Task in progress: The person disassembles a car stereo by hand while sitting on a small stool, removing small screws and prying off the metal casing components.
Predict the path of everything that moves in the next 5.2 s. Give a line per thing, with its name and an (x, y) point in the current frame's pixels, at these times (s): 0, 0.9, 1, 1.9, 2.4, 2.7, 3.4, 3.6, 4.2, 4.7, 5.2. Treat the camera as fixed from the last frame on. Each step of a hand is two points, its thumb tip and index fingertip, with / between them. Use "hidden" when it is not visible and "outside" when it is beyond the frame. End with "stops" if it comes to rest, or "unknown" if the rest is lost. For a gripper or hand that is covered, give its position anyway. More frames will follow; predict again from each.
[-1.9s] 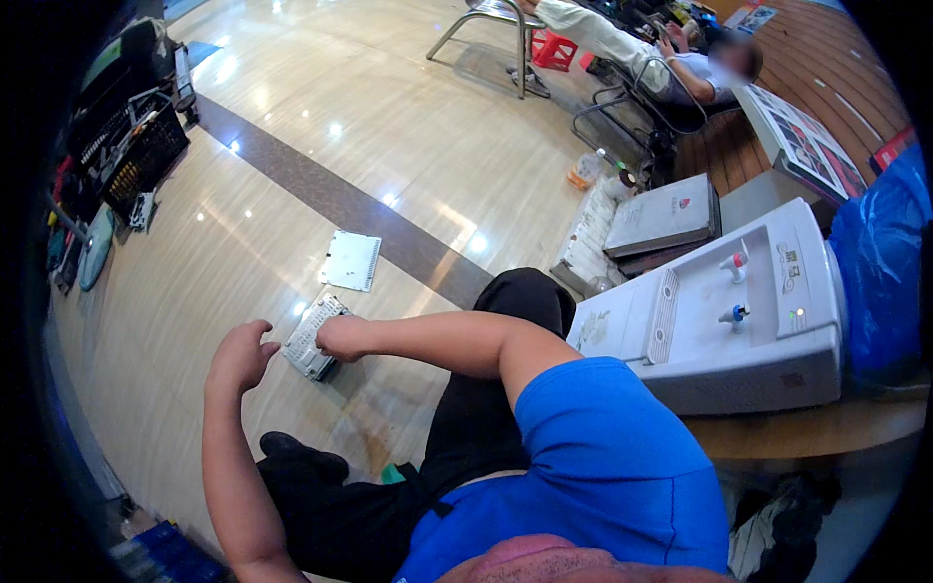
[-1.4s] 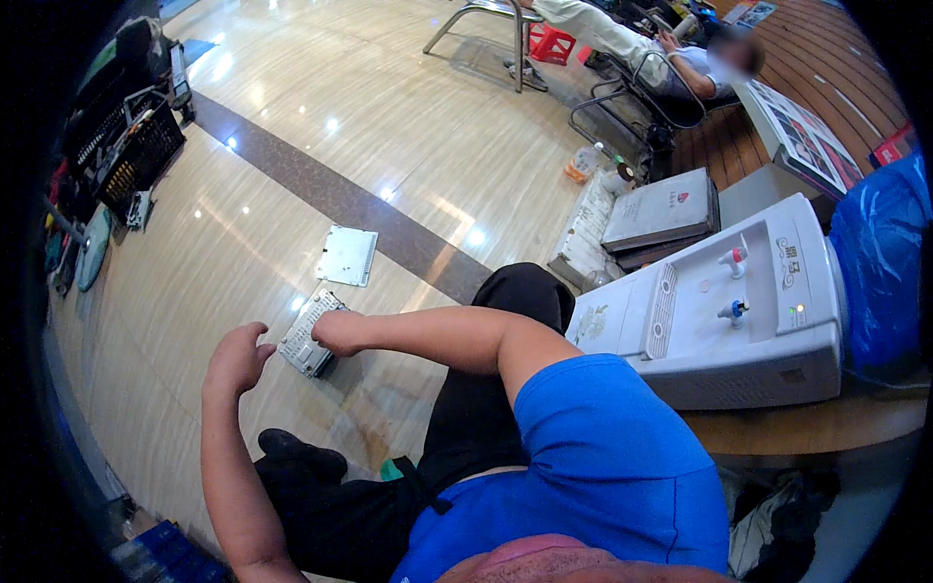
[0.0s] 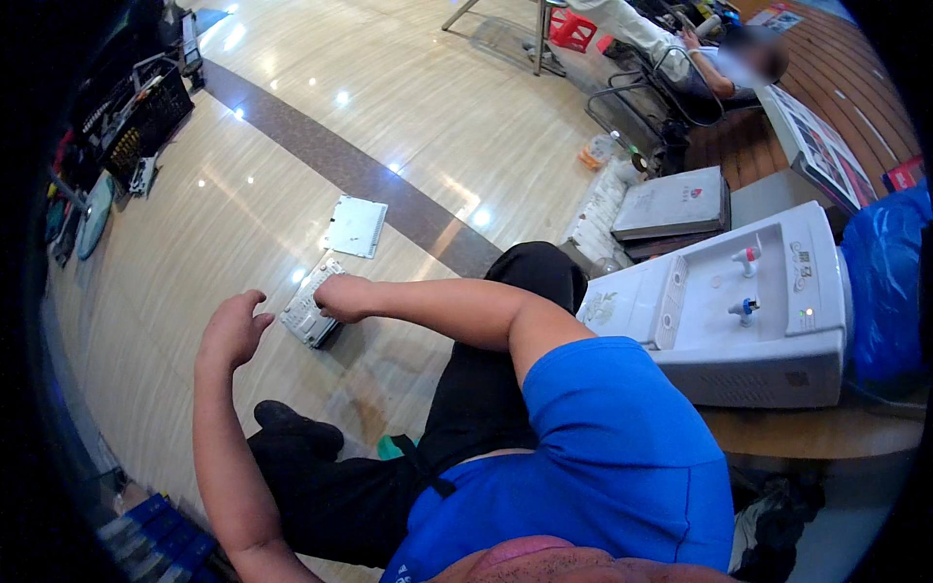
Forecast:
right hand: (328, 314)/(328, 311) (329, 311)/(329, 310) (331, 311)/(331, 310) (333, 313)/(330, 308) (334, 311)/(333, 306) (336, 307)/(336, 300) (341, 299)/(341, 291) (340, 300)/(339, 293) (341, 295)/(337, 292) (333, 306)/(331, 304) (334, 312)/(335, 305)

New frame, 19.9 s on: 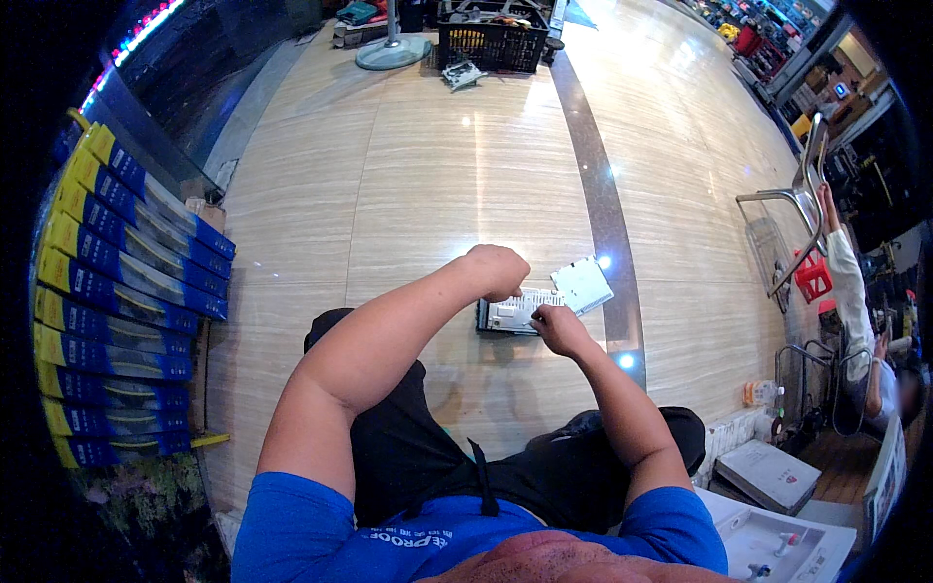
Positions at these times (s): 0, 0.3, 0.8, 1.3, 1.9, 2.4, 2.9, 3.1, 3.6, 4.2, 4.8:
small black-handled screwdriver: (535, 318) (535, 318) (533, 319) (530, 319) (530, 316) (530, 311) (529, 314) (571, 284) (575, 275) (606, 293) (608, 320)
left hand: (515, 298)/(507, 283) (515, 298)/(507, 284) (515, 297)/(505, 284) (508, 296)/(502, 282) (508, 296)/(506, 278) (507, 293)/(505, 273) (507, 292)/(507, 273) (518, 290)/(522, 267) (559, 274)/(544, 270) (565, 268)/(551, 264) (519, 132)/(538, 113)
right hand: (533, 323)/(537, 320) (532, 324)/(536, 321) (531, 324)/(536, 320) (525, 324)/(530, 318) (526, 323)/(529, 319) (529, 318)/(531, 318) (527, 317)/(530, 314) (580, 288)/(576, 283) (583, 279)/(583, 277) (613, 308)/(617, 303) (621, 339)/(623, 334)

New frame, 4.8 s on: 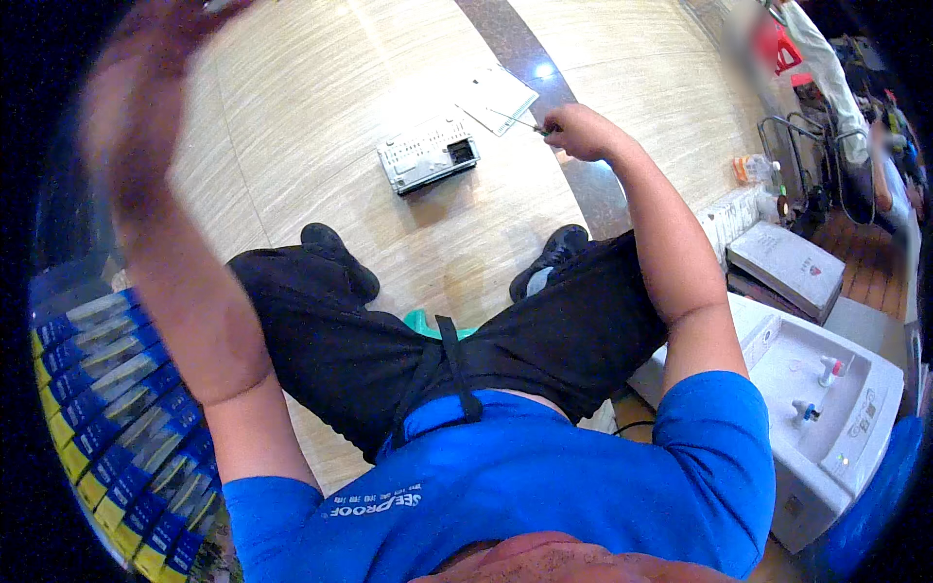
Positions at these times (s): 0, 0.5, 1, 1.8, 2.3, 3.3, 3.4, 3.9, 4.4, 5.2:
small black-handled screwdriver: (528, 125) (522, 119) (528, 133) (522, 129) hidden hidden hidden hidden hidden (626, 72)
right hand: (552, 141)/(554, 134) (540, 133)/(543, 129) (539, 143)/(540, 137) (526, 143)/(530, 134) (485, 151)/(478, 163) unknown

